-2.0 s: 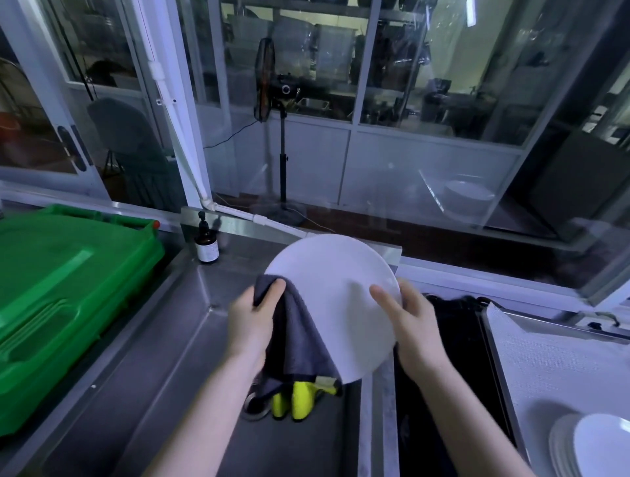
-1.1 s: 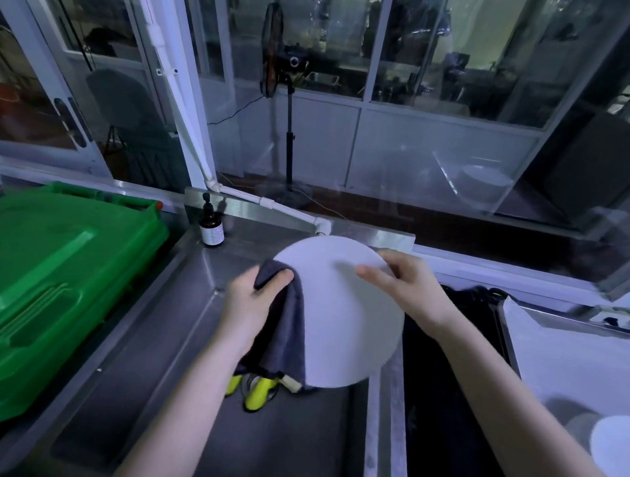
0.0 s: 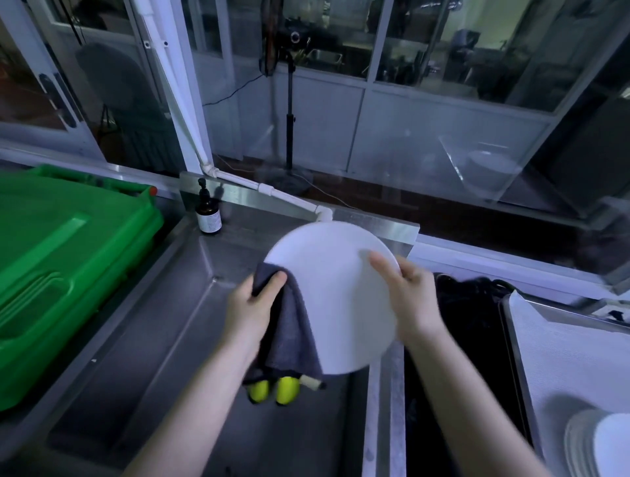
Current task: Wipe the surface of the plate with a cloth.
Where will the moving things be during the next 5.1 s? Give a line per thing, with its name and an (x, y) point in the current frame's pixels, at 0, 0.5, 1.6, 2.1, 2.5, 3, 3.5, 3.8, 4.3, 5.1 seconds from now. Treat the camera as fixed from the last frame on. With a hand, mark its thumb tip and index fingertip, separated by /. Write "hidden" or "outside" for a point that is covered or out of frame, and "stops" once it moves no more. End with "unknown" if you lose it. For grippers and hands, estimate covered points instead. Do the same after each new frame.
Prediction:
white plate: (332, 297) (310, 278) (343, 302) (333, 305) (331, 312) (351, 273) (353, 251) (367, 256) (356, 274) (364, 270)
dark grey and yellow cloth: (285, 334) (276, 327) (309, 241) (305, 248) (288, 274) (276, 268) (298, 280) (309, 271) (317, 314) (318, 297)
left hand: (282, 271)/(283, 278) (260, 257)/(261, 267) (347, 273)/(355, 231) (325, 254)/(335, 219) (326, 270)/(333, 228) (313, 292)/(316, 249) (362, 311)/(364, 266) (347, 325)/(351, 279) (333, 280)/(335, 241) (349, 302)/(354, 260)
right hand: (368, 252)/(371, 278) (345, 345)/(333, 300) (346, 291)/(340, 299) (346, 302)/(338, 309) (344, 304)/(336, 306) (381, 277)/(368, 264) (375, 259)/(357, 253) (393, 253)/(379, 251) (368, 280)/(353, 278) (384, 275)/(368, 267)

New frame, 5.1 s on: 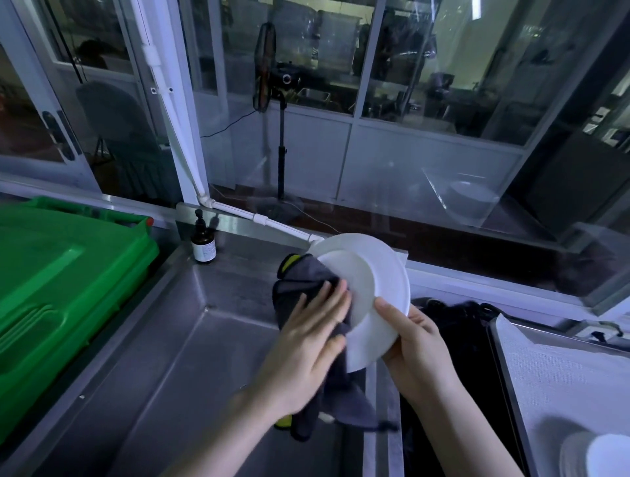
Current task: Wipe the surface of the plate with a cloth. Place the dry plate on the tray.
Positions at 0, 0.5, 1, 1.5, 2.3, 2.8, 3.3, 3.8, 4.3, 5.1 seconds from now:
white plate: (358, 298) (363, 320) (349, 337) (332, 296) (328, 329) (409, 358) (564, 429) outside outside outside
dark grey and yellow cloth: (315, 325) (296, 310) (293, 372) (276, 318) (261, 361) (346, 411) outside outside outside (541, 475)
left hand: (345, 329)/(348, 288) (351, 320)/(363, 279) (302, 299)/(304, 265) (332, 338)/(338, 304) (277, 298)/(279, 291) (362, 354)/(367, 330) (522, 418)/(528, 384) outside outside/(615, 457) (531, 410)/(537, 388)
right hand: (377, 302)/(361, 295) (361, 316)/(345, 310) (366, 335)/(358, 332) (347, 314)/(335, 308) (331, 358)/(314, 344) (431, 411)/(403, 381) outside outside outside (558, 468)/(559, 456)

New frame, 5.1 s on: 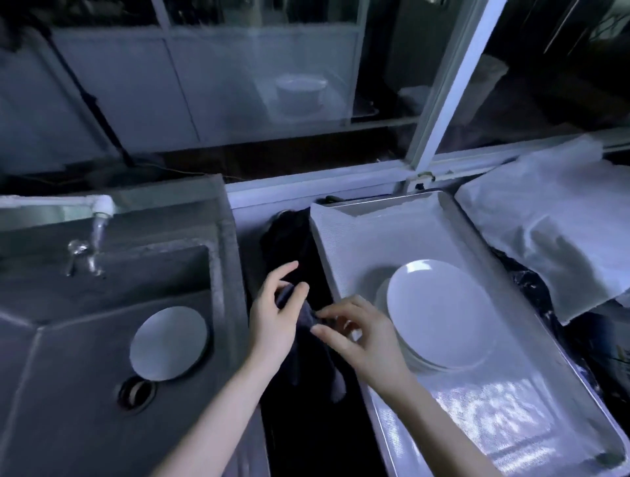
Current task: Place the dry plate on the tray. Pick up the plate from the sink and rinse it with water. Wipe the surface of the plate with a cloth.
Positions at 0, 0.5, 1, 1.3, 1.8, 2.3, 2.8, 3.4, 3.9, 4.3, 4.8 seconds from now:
dark grey and yellow cloth: (307, 339) (79, 356) (76, 375) (119, 350) (152, 341) (146, 341) (92, 342) (14, 338) outside outside outside
white plate: (168, 342) (168, 342) (168, 342) (168, 342) (181, 335) (170, 338) (142, 339) (59, 336) (8, 323) outside outside
left hand: (303, 286)/(301, 264) (83, 333)/(53, 295) (72, 358)/(64, 338) (112, 335)/(107, 321) (143, 328)/(141, 314) (136, 331)/(136, 315) (88, 349)/(99, 313) (18, 331)/outside (19, 379)/(47, 334) outside outside
right hand: (314, 328)/(317, 317) (109, 327)/(107, 324) (118, 330)/(118, 326) (166, 328)/(178, 316) (188, 334)/(202, 325) (191, 331)/(192, 324) (163, 336)/(161, 318) (92, 346)/(81, 311) (55, 346)/(39, 310) (47, 331)/(26, 292) (33, 343)/(9, 304)

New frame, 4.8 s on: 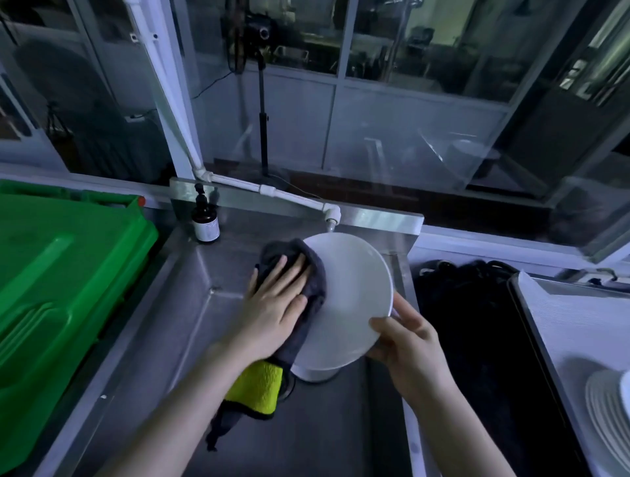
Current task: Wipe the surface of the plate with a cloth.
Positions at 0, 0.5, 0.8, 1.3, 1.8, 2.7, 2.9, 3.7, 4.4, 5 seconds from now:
dark grey and yellow cloth: (285, 320) (289, 300) (275, 320) (285, 329) (277, 335) (277, 335) (275, 343) (267, 340) (263, 343) (263, 347)
white plate: (337, 300) (328, 314) (328, 322) (347, 328) (347, 328) (342, 330) (332, 318) (331, 329) (327, 331) (315, 313)
left hand: (303, 293)/(308, 262) (319, 289)/(320, 254) (307, 284)/(297, 246) (326, 295)/(317, 268) (318, 287)/(306, 270) (310, 285)/(303, 266) (290, 277)/(283, 259) (303, 283)/(288, 278) (297, 287)/(288, 276) (270, 283)/(258, 264)
right hand: (368, 324)/(365, 287) (356, 332)/(348, 291) (372, 326)/(357, 285) (355, 272)/(359, 285) (355, 268)/(368, 290) (343, 262)/(356, 279) (370, 264)/(382, 297) (338, 285)/(342, 284) (328, 283)/(333, 282) (355, 281)/(353, 286)

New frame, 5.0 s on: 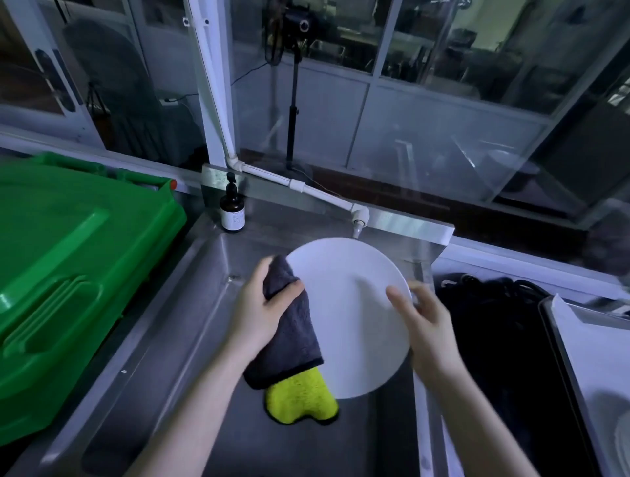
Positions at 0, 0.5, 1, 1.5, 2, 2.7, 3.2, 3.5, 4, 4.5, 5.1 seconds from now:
dark grey and yellow cloth: (287, 344) (309, 347) (279, 347) (275, 353) (303, 362) (273, 337) (291, 297) (291, 268) (334, 265) (349, 270) (306, 295)
white plate: (343, 317) (344, 297) (351, 345) (343, 341) (330, 308) (326, 299) (355, 289) (352, 294) (360, 306) (349, 312) (379, 274)
left hand: (299, 281)/(289, 260) (290, 282)/(285, 284) (316, 293)/(320, 262) (304, 290)/(302, 277) (278, 293)/(278, 295) (270, 262)/(276, 276) (239, 238)/(259, 249) (337, 257)/(335, 218) (359, 270)/(362, 229) (375, 300)/(389, 256) (335, 321)/(331, 278)
right hand: (390, 289)/(384, 293) (393, 283)/(387, 286) (354, 279)/(371, 302) (354, 285)/(353, 286) (380, 297)/(366, 300) (350, 343)/(322, 333) (363, 313)/(362, 327) (364, 302)/(361, 322) (378, 300)/(365, 302) (377, 305)/(361, 306) (425, 278)/(401, 268)

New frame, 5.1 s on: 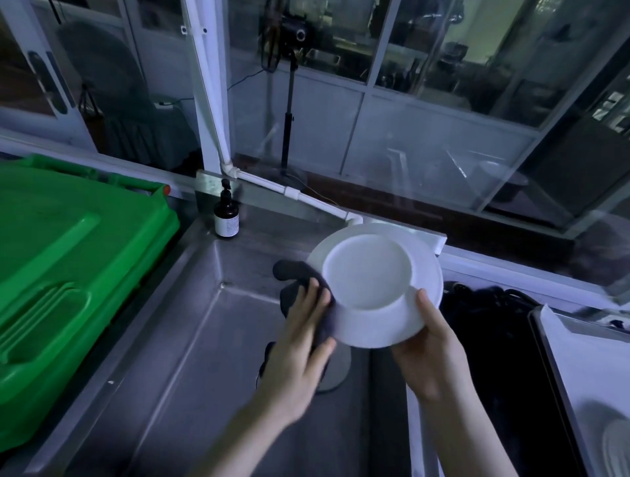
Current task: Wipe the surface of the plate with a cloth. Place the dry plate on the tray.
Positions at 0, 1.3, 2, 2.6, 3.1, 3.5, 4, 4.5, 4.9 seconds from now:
dark grey and yellow cloth: (300, 305) (328, 336) (345, 353) (335, 329) (331, 350) (328, 350) (478, 419) outside outside
white plate: (373, 284) (368, 298) (346, 309) (353, 300) (388, 308) (418, 326) (542, 373) outside outside
left hand: (329, 332)/(325, 288) (346, 308)/(348, 265) (375, 305)/(392, 271) (369, 355)/(381, 308) (339, 362)/(357, 332) (333, 297)/(338, 275) (484, 363)/(494, 320) outside outside
right hand: (418, 290)/(395, 278) (389, 303)/(367, 296) (374, 318)/(361, 324) (389, 310)/(370, 306) (423, 312)/(405, 306) (435, 341)/(438, 373) (530, 433)/(520, 396) outside outside

